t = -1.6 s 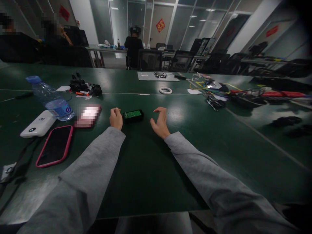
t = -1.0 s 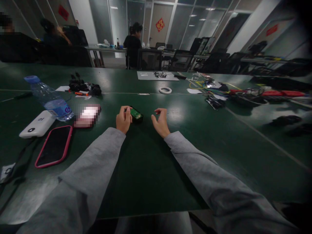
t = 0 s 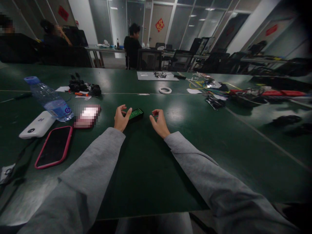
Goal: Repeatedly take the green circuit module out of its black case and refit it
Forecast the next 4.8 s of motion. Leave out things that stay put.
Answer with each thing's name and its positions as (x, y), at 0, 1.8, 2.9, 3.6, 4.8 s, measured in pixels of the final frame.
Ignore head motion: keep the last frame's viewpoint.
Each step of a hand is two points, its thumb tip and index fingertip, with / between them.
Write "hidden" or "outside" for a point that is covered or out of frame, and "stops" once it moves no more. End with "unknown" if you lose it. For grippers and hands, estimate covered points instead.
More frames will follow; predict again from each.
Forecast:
green circuit module with small screen: (135, 114) hidden (132, 118) (133, 117) (128, 116)
black plastic case: (135, 116) (138, 117) (149, 112) (147, 114) (147, 114)
left hand: (131, 110)/(126, 106) (130, 109)/(141, 112) (124, 109)/(138, 109) (124, 109)/(136, 110) (125, 110)/(134, 109)
right hand: (151, 116)/(153, 112) (139, 122)/(143, 109) (153, 112)/(147, 114) (151, 115)/(150, 111) (151, 115)/(150, 112)

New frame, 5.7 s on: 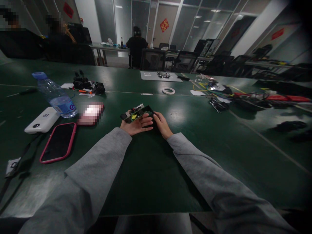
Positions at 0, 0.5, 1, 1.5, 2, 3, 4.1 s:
green circuit module with small screen: (133, 114) (136, 119) (137, 120) (138, 120) (135, 119) (131, 115) (130, 115)
black plastic case: (149, 112) (148, 111) (148, 111) (147, 111) (149, 116) (149, 119) (229, 124)
left hand: (133, 110)/(146, 114) (137, 112)/(149, 124) (136, 113)/(149, 125) (139, 114)/(152, 126) (130, 106)/(141, 109) (125, 106)/(135, 107) (124, 106)/(133, 108)
right hand: (154, 115)/(152, 113) (154, 115)/(152, 113) (153, 115)/(151, 113) (153, 115)/(150, 114) (154, 116)/(150, 114) (156, 115)/(152, 114) (231, 123)/(251, 115)

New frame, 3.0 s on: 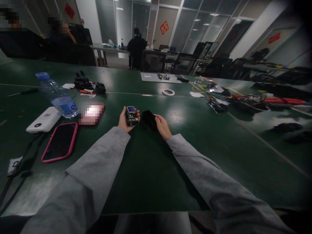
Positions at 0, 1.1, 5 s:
black plastic case: (149, 120) (227, 125) (164, 114)
left hand: (126, 107)/(136, 108) (125, 107)/(134, 108) (136, 108)/(140, 110)
right hand: (156, 116)/(153, 115) (229, 125)/(248, 117) (165, 112)/(164, 110)

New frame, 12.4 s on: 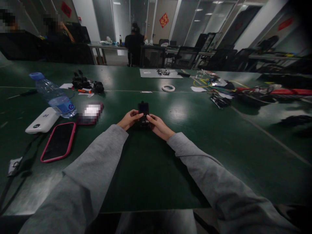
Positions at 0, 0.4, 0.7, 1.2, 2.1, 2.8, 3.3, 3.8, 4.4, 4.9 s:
green circuit module with small screen: (144, 114) (146, 113) (145, 111) (144, 111) (139, 109) (146, 110) (153, 118) (153, 117) (146, 109) (147, 110)
black plastic case: (144, 115) (146, 114) (145, 113) (144, 112) (139, 110) (146, 113) (152, 117) (152, 116) (145, 112) (149, 114)
left hand: (142, 115)/(139, 114) (143, 117)/(141, 114) (142, 113)/(141, 112) (141, 111)/(142, 112) (135, 107)/(138, 110) (144, 119)/(141, 113) (149, 123)/(149, 122) (148, 123)/(149, 121) (146, 119)/(142, 111) (139, 110)/(139, 106)
right hand: (148, 117)/(145, 116) (150, 114)/(144, 115) (149, 115)/(146, 115) (149, 115)/(146, 115) (150, 113)/(146, 114) (158, 107)/(148, 113) (156, 108)/(145, 113) (156, 108)/(145, 112) (151, 115)/(148, 111) (153, 110)/(146, 113)

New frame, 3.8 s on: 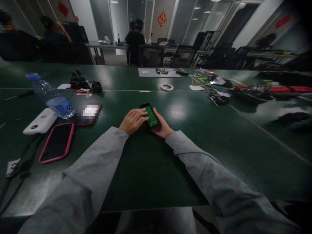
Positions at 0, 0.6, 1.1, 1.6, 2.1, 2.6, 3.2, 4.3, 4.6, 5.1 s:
green circuit module with small screen: (151, 116) (144, 108) (145, 110) (141, 112) (138, 113) (134, 116) (134, 115) hidden hidden (134, 115)
black plastic case: (150, 116) (143, 112) (147, 114) (142, 119) (139, 119) (132, 117) (132, 117) (138, 117) (140, 116) (145, 114)
left hand: (146, 122)/(147, 120) (145, 118)/(140, 110) (137, 109)/(137, 106) unknown
right hand: (153, 108)/(143, 111) (149, 114)/(146, 110) (151, 109)/(144, 113) (143, 117)/(144, 111) (137, 124)/(146, 106) (130, 136)/(133, 113) (132, 132)/(134, 111) (137, 123)/(144, 108) (143, 119)/(149, 106) (151, 111)/(148, 111)

